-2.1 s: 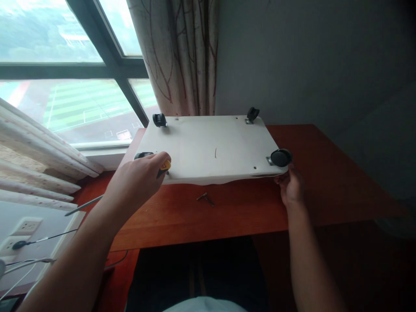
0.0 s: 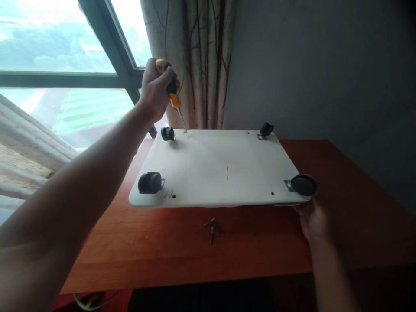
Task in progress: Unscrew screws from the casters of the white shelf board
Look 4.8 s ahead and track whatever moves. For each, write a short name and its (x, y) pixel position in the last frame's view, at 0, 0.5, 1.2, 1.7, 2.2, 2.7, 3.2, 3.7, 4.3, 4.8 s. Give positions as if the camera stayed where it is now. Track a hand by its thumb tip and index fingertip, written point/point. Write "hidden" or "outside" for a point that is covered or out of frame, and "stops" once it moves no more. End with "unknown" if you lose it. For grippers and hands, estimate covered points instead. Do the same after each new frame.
yellow and black screwdriver: (173, 95) (172, 99) (172, 99) (174, 98) (174, 99) (176, 99) (181, 101) stops
left hand: (173, 69)/(165, 69) (169, 76)/(164, 75) (171, 75)/(165, 76) (174, 75)/(167, 75) (175, 75)/(169, 74) (177, 78)/(169, 76) (186, 85)/(172, 76) (185, 82)/(172, 73) (188, 81)/(177, 76) (191, 79)/(183, 77)

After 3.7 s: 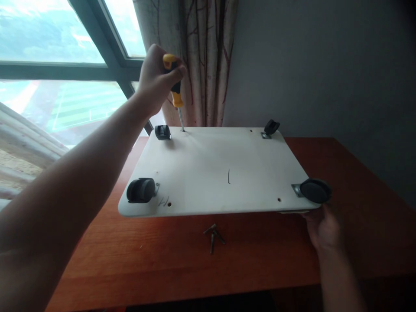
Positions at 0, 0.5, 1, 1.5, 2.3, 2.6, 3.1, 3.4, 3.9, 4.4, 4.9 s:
left hand: (181, 72)/(165, 62) (185, 71)/(172, 65) (189, 68)/(179, 66) unknown

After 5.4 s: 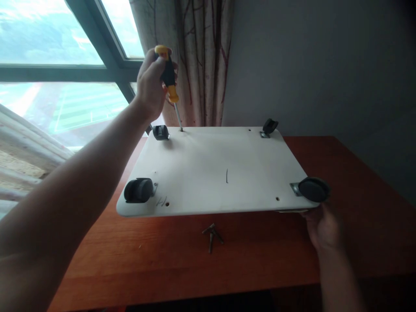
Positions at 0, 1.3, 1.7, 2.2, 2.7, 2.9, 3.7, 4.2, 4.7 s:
yellow and black screwdriver: (172, 88) (170, 89) (172, 89) (174, 89) (172, 88) (171, 90) (162, 85) (187, 96) (164, 116)
left hand: (167, 59)/(168, 57) (172, 60)/(162, 56) (177, 63)/(164, 59) (172, 65)/(170, 58) (167, 56)/(174, 51) (176, 60)/(171, 47) (177, 53)/(168, 55) (194, 105)/(190, 100) (181, 129)/(189, 123)

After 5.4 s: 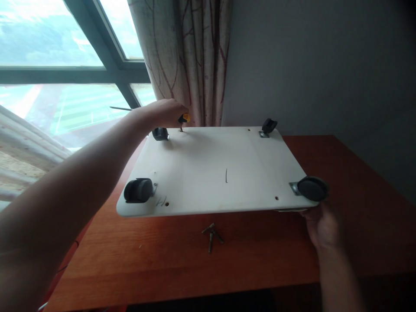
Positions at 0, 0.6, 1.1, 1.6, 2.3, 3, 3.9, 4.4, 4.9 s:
yellow and black screwdriver: (160, 114) (188, 132) (179, 244) (181, 232) (163, 241) (177, 247) (226, 269) (232, 269) (270, 238)
metal screw: (181, 128) (199, 147) hidden hidden (211, 243) stops
left hand: (181, 124)/(183, 119) (195, 144)/(200, 135) (194, 259)/(210, 257) (200, 240)/(206, 235) (185, 244)/(189, 242) (201, 254)/(210, 243) (249, 289)/(270, 249) (250, 284)/(255, 268) (171, 251)/(183, 237)
right hand: (320, 196)/(311, 204) (322, 196)/(311, 201) (322, 195)/(309, 199) (321, 195)/(309, 198) (322, 195)/(309, 199) (325, 201)/(310, 205) (268, 285)/(259, 260) (254, 282)/(243, 259) (283, 249)/(276, 237)

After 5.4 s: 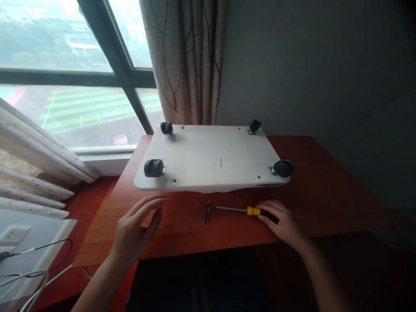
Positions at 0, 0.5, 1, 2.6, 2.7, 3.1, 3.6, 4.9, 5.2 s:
white shelf board with casters: (213, 157) (213, 157) (213, 157) hidden (214, 114) (209, 133) (208, 156) (206, 161) (206, 161)
white wavy side rail: (214, 189) (214, 189) (214, 189) hidden (220, 123) (209, 86) (207, 122) (205, 128) (205, 128)
white wavy side rail: hidden hidden hidden hidden (209, 153) (208, 173) (210, 178) (208, 182) (208, 182)
left hand: (160, 210)/(166, 205) (154, 209)/(159, 202) (144, 201)/(147, 198) unknown
right hand: (260, 215)/(256, 210) (261, 214)/(256, 206) (274, 205)/(269, 200) unknown

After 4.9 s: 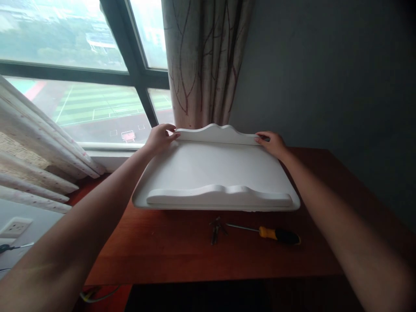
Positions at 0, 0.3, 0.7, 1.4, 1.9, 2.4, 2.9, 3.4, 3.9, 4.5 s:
white wavy side rail: (218, 134) (218, 134) (218, 134) (218, 134) (219, 129) (219, 136) (218, 145) (218, 149) stops
left hand: (180, 135)/(177, 131) (181, 135)/(179, 133) (182, 135)/(179, 132) (182, 135)/(178, 130) (180, 126)/(177, 126) unknown
right hand: (254, 138)/(255, 135) (254, 139)/(255, 137) (254, 138)/(255, 135) (255, 138)/(256, 135) (258, 132)/(258, 131) (261, 141)/(261, 137) (260, 152)/(256, 147) (261, 153)/(257, 150) (280, 171)/(274, 169) (285, 201)/(281, 193)

